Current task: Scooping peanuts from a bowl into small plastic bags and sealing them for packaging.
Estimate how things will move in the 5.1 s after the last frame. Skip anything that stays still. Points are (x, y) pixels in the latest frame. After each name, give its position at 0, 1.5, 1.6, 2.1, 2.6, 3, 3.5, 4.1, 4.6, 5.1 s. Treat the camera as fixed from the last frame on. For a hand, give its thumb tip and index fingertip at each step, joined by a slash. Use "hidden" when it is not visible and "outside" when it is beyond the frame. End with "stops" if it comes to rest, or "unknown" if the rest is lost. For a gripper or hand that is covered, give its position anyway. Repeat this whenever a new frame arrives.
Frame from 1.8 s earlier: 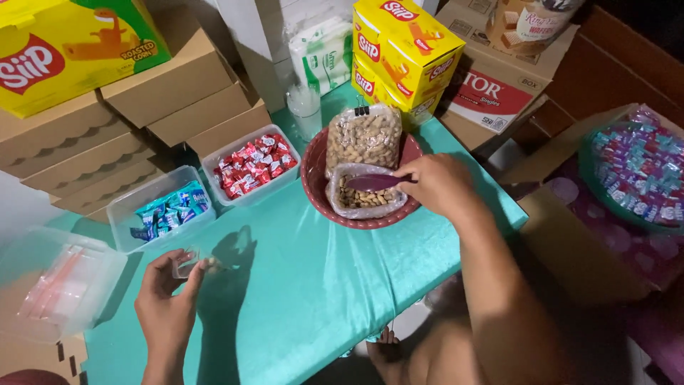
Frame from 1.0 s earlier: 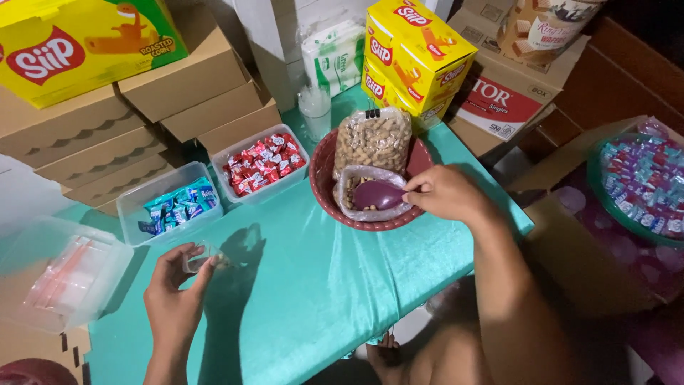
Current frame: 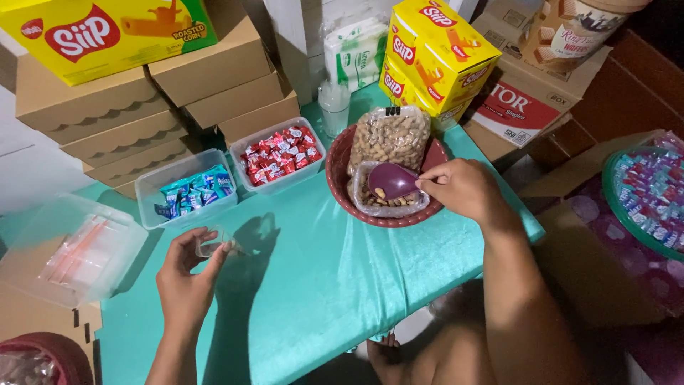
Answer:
purple plastic spoon: (398, 181) (398, 181) (398, 181) (401, 178) (415, 159) (351, 159) (215, 204) (150, 270) (204, 230) (378, 153)
small clear zip bag: (218, 244) (220, 245) (220, 245) (219, 246) (210, 271) (195, 279) (179, 292) (165, 294) (176, 293) (192, 281)
left hand: (226, 247)/(206, 231) (228, 248)/(210, 232) (229, 249)/(210, 231) (227, 247)/(208, 231) (208, 248)/(187, 246) (200, 267)/(181, 256) (189, 289)/(163, 268) (178, 292)/(144, 271) (184, 283)/(151, 266) (200, 274)/(171, 255)
right hand: (420, 184)/(422, 181) (418, 185)/(420, 188) (419, 184)/(420, 183) (423, 183)/(427, 183) (436, 165)/(445, 161) (374, 166)/(379, 159) (243, 204)/(244, 200) (179, 265)/(175, 260) (232, 230)/(226, 223) (402, 166)/(405, 154)

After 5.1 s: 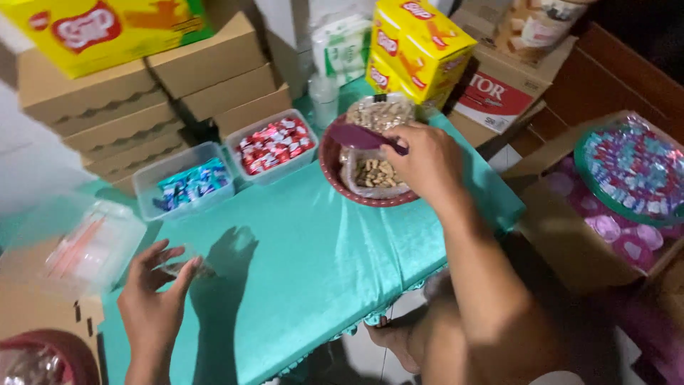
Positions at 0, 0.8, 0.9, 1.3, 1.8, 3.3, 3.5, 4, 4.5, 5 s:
purple plastic spoon: (362, 138) (396, 165) (394, 168) (401, 174) (388, 177) (325, 172) (273, 186) (197, 242) (233, 209) (357, 145)
small clear zip bag: (189, 268) (216, 251) (215, 252) (215, 252) (213, 251) (217, 262) (212, 259) (201, 272) (201, 267) (222, 258)
left hand: (197, 261)/(168, 244) (223, 246)/(198, 226) (221, 245)/(195, 227) (223, 248)/(197, 228) (222, 248)/(196, 227) (233, 256)/(206, 232) (226, 263)/(197, 238) (211, 271)/(178, 247) (210, 267)/(176, 244) (233, 252)/(203, 230)
right hand: (386, 149)/(388, 138) (411, 171)/(411, 169) (413, 171)/(414, 166) (422, 180)/(423, 182) (409, 178)/(410, 184) (350, 173)/(347, 171) (302, 185)/(298, 184) (225, 236)/(217, 228) (260, 209)/(251, 198) (379, 157)/(381, 146)

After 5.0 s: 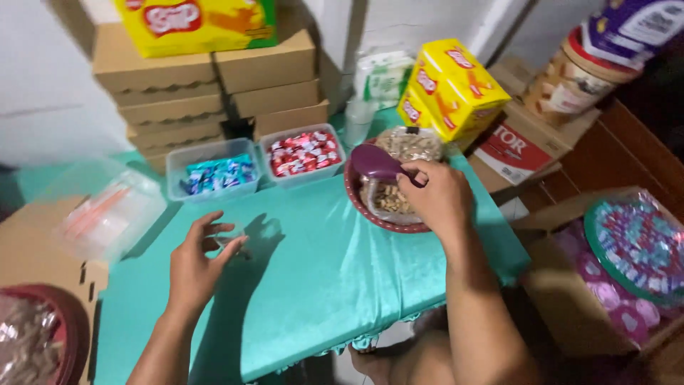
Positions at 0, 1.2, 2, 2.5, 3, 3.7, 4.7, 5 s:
purple plastic spoon: (382, 165) (406, 193) (397, 191) (401, 198) (395, 200) (397, 198) (409, 195) (408, 194)
small clear zip bag: (232, 246) (252, 236) (244, 240) stops
left hand: (243, 242)/(220, 216) (261, 236)/(243, 209) (253, 241)/(231, 213) stops
right hand: (400, 180)/(404, 170) (425, 196)/(422, 203) (413, 196)/(416, 190) (420, 201)/(417, 204) (412, 204)/(412, 199) (413, 201)/(415, 197) (427, 197)/(427, 205) (426, 197)/(425, 203)

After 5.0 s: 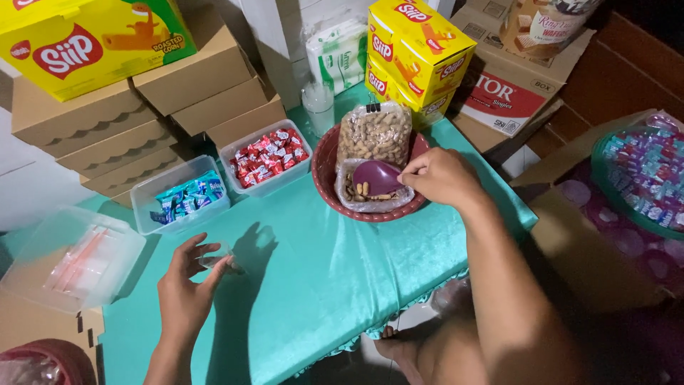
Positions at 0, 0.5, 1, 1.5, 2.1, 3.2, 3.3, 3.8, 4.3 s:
purple plastic spoon: (381, 178) (320, 178) (200, 235) (174, 258) (279, 190) (375, 182) stops
small clear zip bag: (220, 262) (219, 270) (194, 285) (181, 290) (194, 276) (226, 255) stops
left hand: (230, 262)/(206, 236) (234, 269)/(207, 244) (208, 289)/(177, 263) (191, 288)/(158, 265) (213, 271)/(180, 247) (236, 252)/(210, 228) stops
right hand: (400, 177)/(401, 184) (345, 180)/(344, 175) (226, 231)/(222, 223) (199, 249)/(187, 246) (304, 189)/(294, 178) (393, 186)/(394, 185) (392, 188)/(397, 193) (391, 191)/(392, 182) (387, 189)/(390, 181)

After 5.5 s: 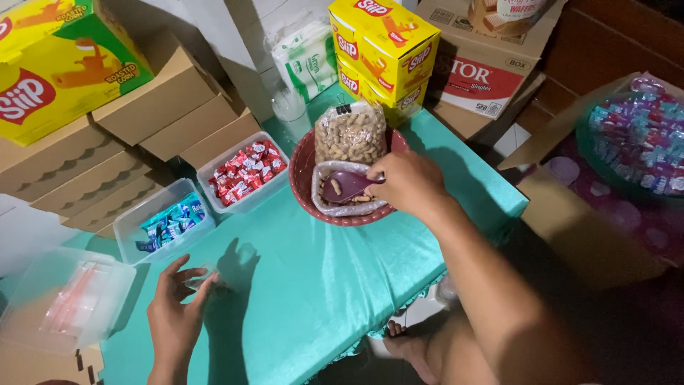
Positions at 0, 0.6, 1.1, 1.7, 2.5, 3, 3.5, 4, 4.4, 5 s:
purple plastic spoon: (348, 186) (351, 186) (351, 184) (357, 189) (351, 184) (350, 187) (347, 183) (254, 226) (201, 267) (185, 269)
small clear zip bag: (207, 282) (207, 284) (210, 283) (211, 284) (211, 283) (209, 283) (205, 299) (201, 307) (182, 320) (178, 328)
left hand: (216, 278)/(188, 257) (217, 280)/(188, 258) (219, 280)/(192, 257) (220, 280)/(192, 258) (219, 280)/(191, 257) (218, 281)/(191, 258) (213, 294)/(184, 269) (214, 309)/(183, 281) (194, 320)/(161, 295) (177, 315)/(158, 304)
right hand: (367, 190)/(370, 179) (365, 192)/(369, 180) (367, 187)/(367, 175) (371, 193)/(384, 199) (366, 189)/(365, 177) (366, 189)/(371, 179) (363, 195)/(369, 181) (258, 240)/(250, 226) (201, 277)/(186, 272) (182, 286)/(163, 283)

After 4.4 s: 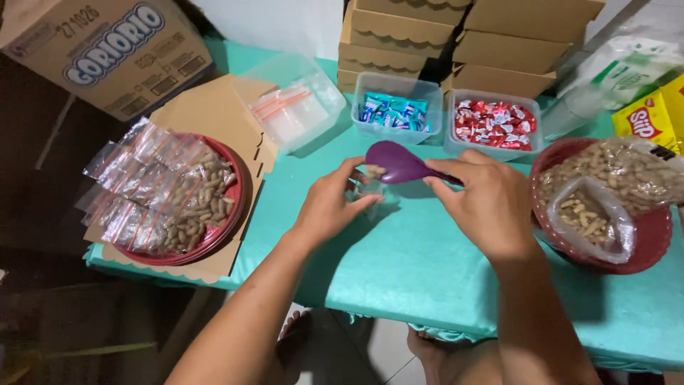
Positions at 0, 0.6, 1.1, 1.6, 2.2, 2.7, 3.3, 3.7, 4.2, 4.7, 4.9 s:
purple plastic spoon: (405, 166) (402, 158) (478, 158) (580, 191) (549, 213) (612, 245) stops
small clear zip bag: (369, 192) (362, 196) (365, 206) (367, 198) (376, 188) (377, 194) (350, 190) (370, 173) (383, 179) (374, 180) (373, 180)
left hand: (378, 201)/(369, 161) (373, 188)/(360, 165) (376, 175)/(371, 169) (376, 168)/(372, 161) (385, 160)/(379, 153) (381, 166)/(378, 159) (352, 157)/(345, 148) (372, 170)/(355, 149) (383, 181)/(380, 171) (373, 166)/(382, 165) (371, 169)/(380, 169)
right hand: (436, 180)/(428, 166) (429, 175)/(420, 161) (500, 179)/(513, 156) (621, 220)/(628, 215) (600, 241)/(595, 225) (561, 194)/(568, 186) (360, 203)/(366, 168) (367, 185)/(370, 161) (391, 167)/(390, 165) stops

